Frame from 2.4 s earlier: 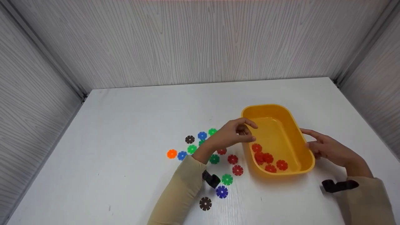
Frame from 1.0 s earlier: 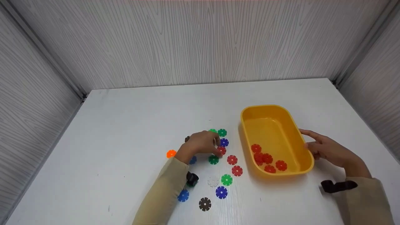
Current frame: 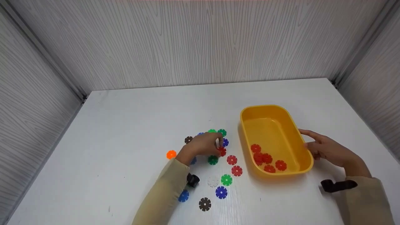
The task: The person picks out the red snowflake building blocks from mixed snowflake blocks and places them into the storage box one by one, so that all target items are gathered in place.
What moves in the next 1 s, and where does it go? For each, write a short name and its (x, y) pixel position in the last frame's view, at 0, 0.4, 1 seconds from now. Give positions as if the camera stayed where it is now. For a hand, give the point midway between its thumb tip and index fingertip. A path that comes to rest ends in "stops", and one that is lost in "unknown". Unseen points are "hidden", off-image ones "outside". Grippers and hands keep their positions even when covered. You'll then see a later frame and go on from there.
red snowflake block: (222, 151) (223, 146) (222, 137)
left hand: (219, 148) (221, 142) (219, 132)

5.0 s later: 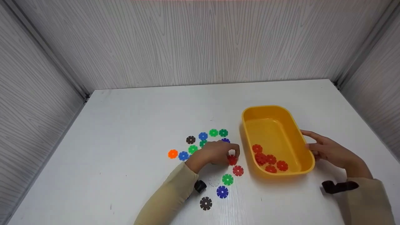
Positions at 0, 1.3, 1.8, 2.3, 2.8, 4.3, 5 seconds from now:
red snowflake block: (232, 160) (236, 147) (253, 146) (264, 148) (271, 150) (275, 169) (275, 169)
left hand: (230, 158) (236, 144) (252, 143) (263, 146) (269, 148) (239, 166) (236, 169)

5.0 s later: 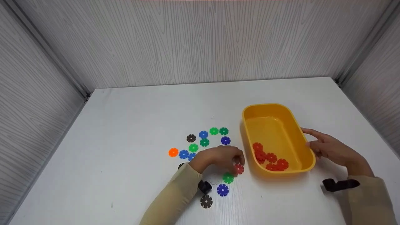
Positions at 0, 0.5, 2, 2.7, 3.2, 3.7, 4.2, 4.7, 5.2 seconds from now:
red snowflake block: (239, 169) (239, 169) (237, 170) (237, 167) (235, 159) (227, 145) (231, 131) (252, 131) (277, 138)
left hand: (236, 167) (236, 167) (233, 166) (235, 165) (234, 158) (227, 141) (230, 128) (251, 127) (275, 135)

